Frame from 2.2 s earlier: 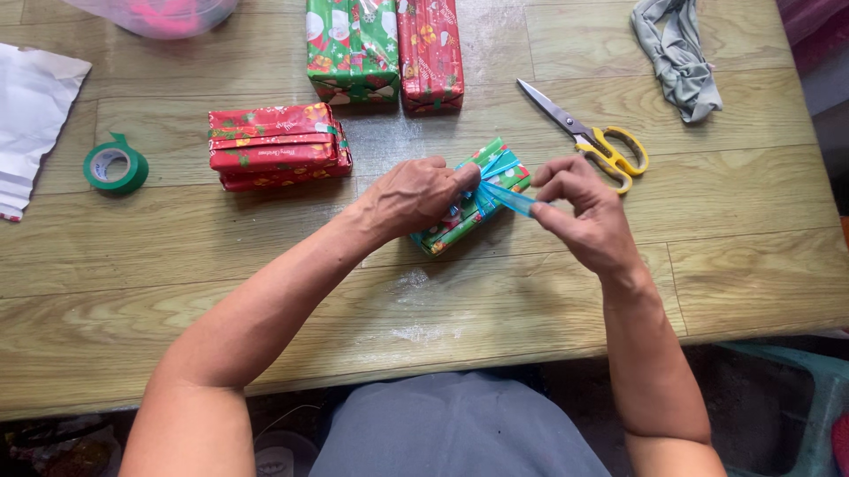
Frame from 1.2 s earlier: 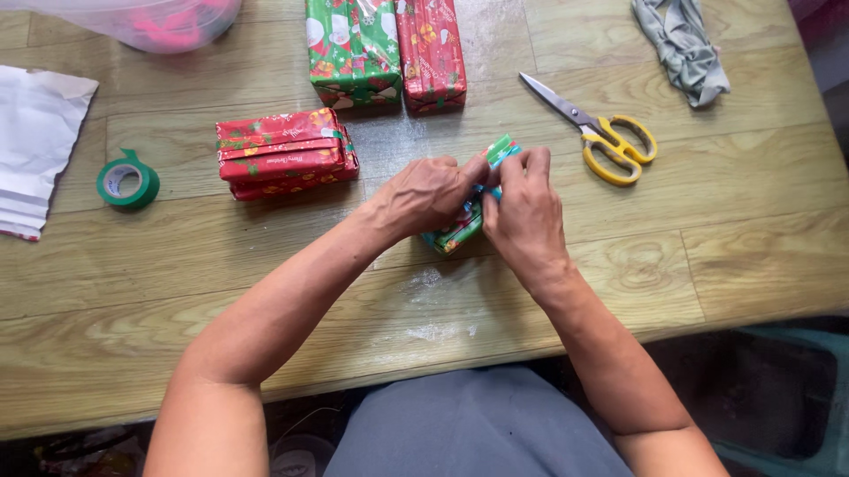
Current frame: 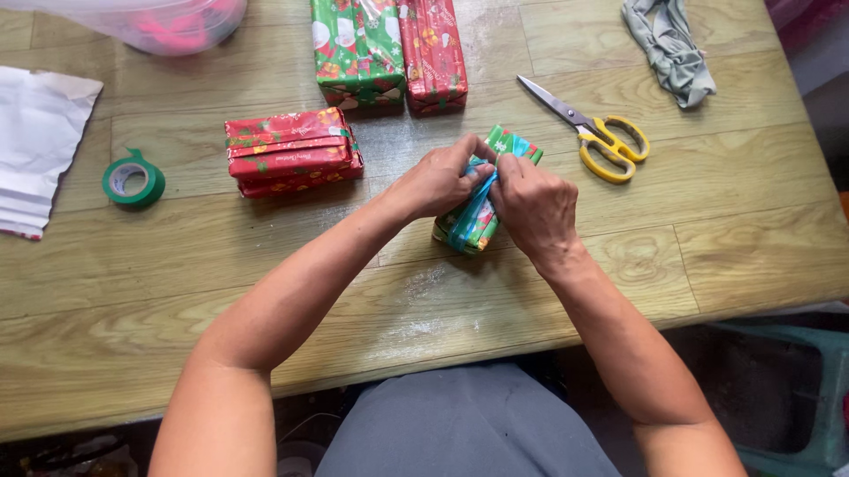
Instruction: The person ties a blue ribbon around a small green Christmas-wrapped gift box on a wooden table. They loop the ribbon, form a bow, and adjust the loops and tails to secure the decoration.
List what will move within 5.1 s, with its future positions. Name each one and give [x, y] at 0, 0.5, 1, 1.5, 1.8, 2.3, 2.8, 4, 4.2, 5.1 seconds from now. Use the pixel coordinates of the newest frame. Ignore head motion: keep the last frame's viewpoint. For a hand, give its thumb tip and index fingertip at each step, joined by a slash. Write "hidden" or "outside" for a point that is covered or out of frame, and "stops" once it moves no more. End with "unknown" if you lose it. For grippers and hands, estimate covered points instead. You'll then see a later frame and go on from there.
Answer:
small green Christmas-wrapped gift box: [484, 192] [486, 197] [488, 191] [486, 192] [484, 193] [482, 191] [479, 156] [477, 166] [478, 166] [475, 187]
blue sheer ribbon: [483, 186] [484, 189] [488, 185] [492, 182] [492, 181] [489, 160] [484, 163] [486, 170] [488, 172] [482, 181]
left hand: [489, 170]/[485, 155] [492, 164]/[478, 155] [501, 158]/[480, 166] [494, 156]/[481, 149] [486, 133]/[473, 131] [471, 143]/[466, 130] [453, 171]/[457, 153] [481, 181]/[466, 155] [483, 179]/[471, 156] [458, 196]/[448, 183]
right hand: [493, 176]/[506, 176] [504, 173]/[509, 179] [510, 162]/[519, 175] [501, 175]/[515, 175] [505, 170]/[513, 166] [518, 136]/[527, 135] [523, 149]/[525, 155] [517, 147]/[516, 151] [515, 147]/[514, 152] [524, 128]/[521, 136]

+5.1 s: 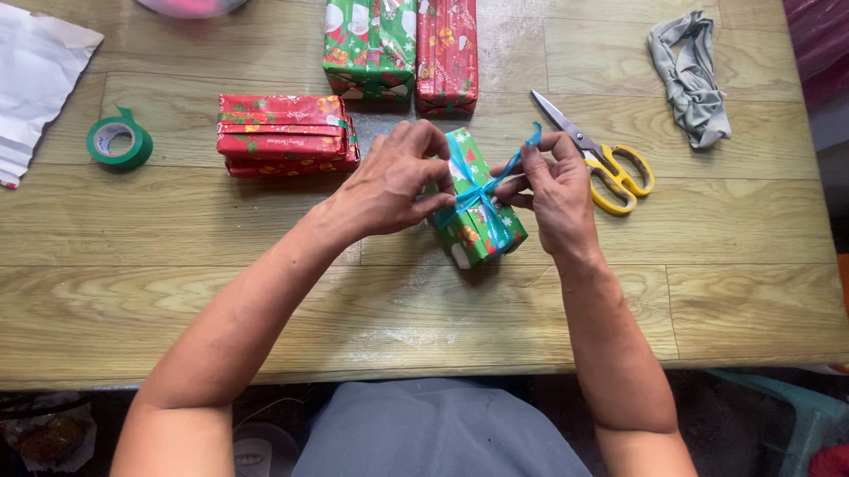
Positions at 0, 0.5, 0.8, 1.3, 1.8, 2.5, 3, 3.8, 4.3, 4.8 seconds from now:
left hand: [451, 206]/[442, 192] [467, 219]/[454, 201] [464, 227]/[450, 213] [478, 193]/[479, 182] [481, 196]/[456, 148] [474, 199]/[463, 152] [468, 198]/[457, 151] stops
right hand: [529, 144]/[526, 151] [501, 132]/[502, 140] [526, 132]/[521, 140] [523, 162]/[520, 166] [481, 167]/[487, 159] [490, 188]/[488, 182] [491, 186]/[497, 169] [473, 195]/[467, 178] [481, 185]/[481, 156] [518, 220]/[517, 208]

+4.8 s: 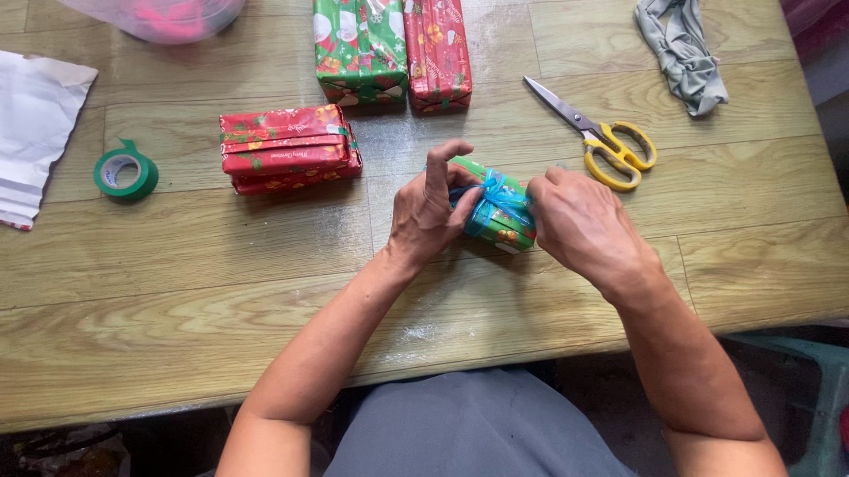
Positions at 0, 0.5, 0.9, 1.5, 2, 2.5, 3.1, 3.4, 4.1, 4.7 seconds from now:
small green Christmas-wrapped gift box: [488, 204] [485, 202] [510, 184] [502, 166] [484, 133] [473, 159] [511, 127] [523, 121] [490, 145] [498, 151]
blue sheer ribbon: [491, 193] [479, 194] [519, 196] [511, 182] [507, 144] [474, 161] [510, 150] [464, 94] [370, 101] [539, 156]
left hand: [479, 192]/[461, 146] [482, 177]/[463, 128] [445, 70]/[428, 21] [489, 140]/[451, 91] [492, 191]/[457, 158] [428, 130]/[408, 125] [484, 162]/[467, 136] [381, 83]/[385, 92] [294, 68]/[195, 27] [458, 153]/[453, 154]
right hand: [531, 209]/[530, 197] [479, 244]/[487, 163] [557, 159]/[517, 162] [556, 148]/[510, 151] [471, 192]/[570, 117] [477, 204]/[552, 120] [517, 170]/[512, 121] [547, 151]/[565, 100] [503, 189]/[541, 98] [628, 146]/[623, 133]

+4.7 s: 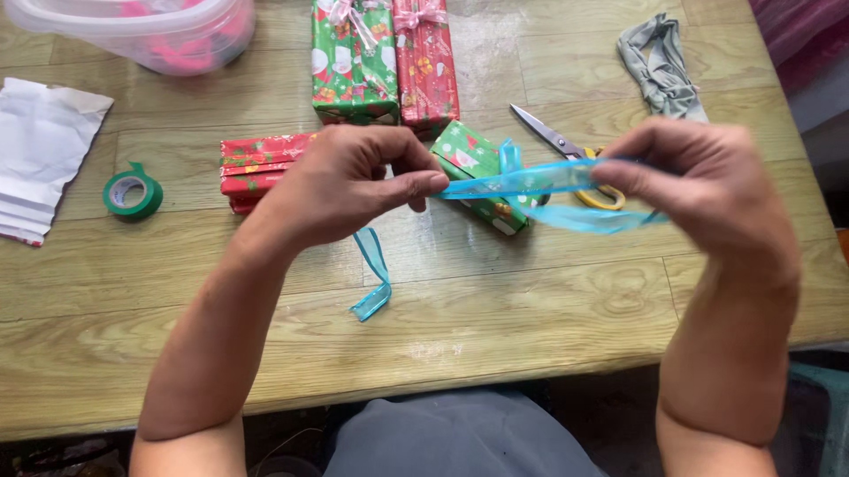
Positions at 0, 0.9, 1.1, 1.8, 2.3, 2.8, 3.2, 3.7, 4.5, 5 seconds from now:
small green Christmas-wrapped gift box: [486, 178] [486, 178] [486, 178] [462, 196] [464, 206] [464, 206] [464, 206] [464, 206] [245, 181] [431, 185]
blue sheer ribbon: [515, 184] [495, 169] [491, 169] [462, 194] [463, 197] [465, 192] [464, 198] [477, 180] [452, 176] [482, 222]
left hand: [439, 181]/[436, 182] [488, 196]/[465, 195] [477, 213]/[461, 215] [428, 186]/[428, 202] [421, 190]/[421, 202] [419, 179]/[416, 194] [426, 196]/[414, 202] [430, 183]/[413, 167] [269, 258]/[193, 190] [465, 261]/[411, 178]
right hand: [597, 176]/[594, 165] [533, 144]/[539, 135] [528, 138]/[530, 130] [495, 191]/[495, 199] [502, 201]/[503, 212] [516, 193]/[515, 201] [506, 199]/[508, 207] [551, 166]/[550, 176] [468, 147]/[465, 151] [460, 181]/[441, 178]

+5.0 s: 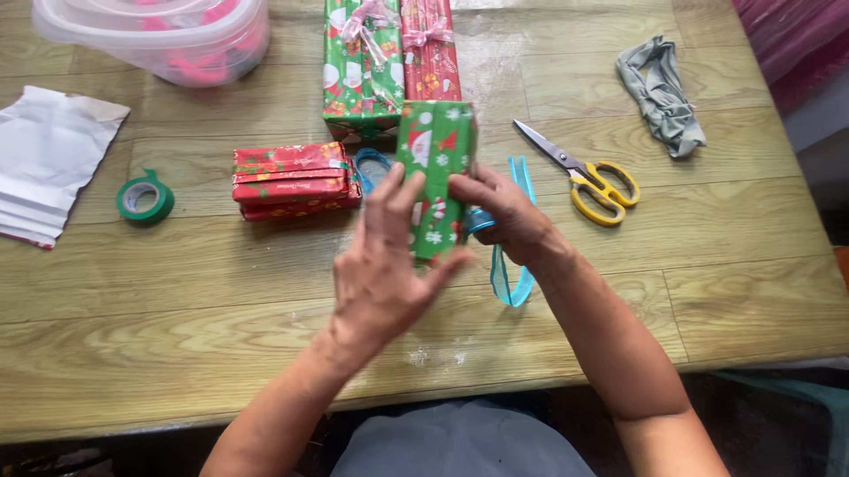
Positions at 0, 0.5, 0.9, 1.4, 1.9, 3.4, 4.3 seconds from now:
small green Christmas-wrapped gift box: [432, 180] [479, 191] [465, 206] [465, 216] [454, 210] stops
blue sheer ribbon: [483, 221] [525, 280] [527, 248] [502, 222] [511, 211] [525, 106] outside
left hand: [466, 256]/[413, 175] [440, 203]/[470, 212] [432, 195]/[434, 217] [426, 205]/[409, 202] [370, 177]/[343, 188] outside outside
right hand: [461, 181]/[443, 179] [521, 179]/[487, 187] [488, 203]/[467, 195] [481, 208]/[489, 209] [562, 192]/[572, 200] outside outside

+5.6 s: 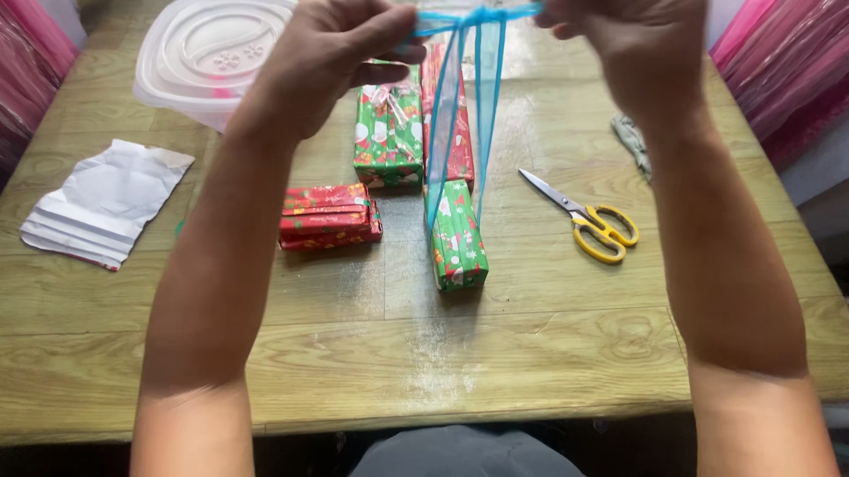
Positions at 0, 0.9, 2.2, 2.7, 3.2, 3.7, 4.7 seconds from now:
small green Christmas-wrapped gift box: [455, 236] [455, 236] [472, 212] [481, 211] [480, 215] [487, 222] [490, 232]
blue sheer ribbon: [475, 21] [461, 217] [472, 230] [481, 225] [477, 229] [486, 234] [489, 243]
left hand: [401, 16]/[413, 28] [384, 215]/[377, 193] [452, 243]/[445, 235] [462, 231]/[454, 227] [451, 224]/[441, 220] [461, 233]/[451, 230] [458, 250]/[439, 246]
right hand: outside [549, 209]/[558, 196] [495, 217]/[504, 212] [512, 214]/[522, 212] [495, 238]/[506, 238] [516, 240]/[519, 239] [539, 242]/[543, 239]

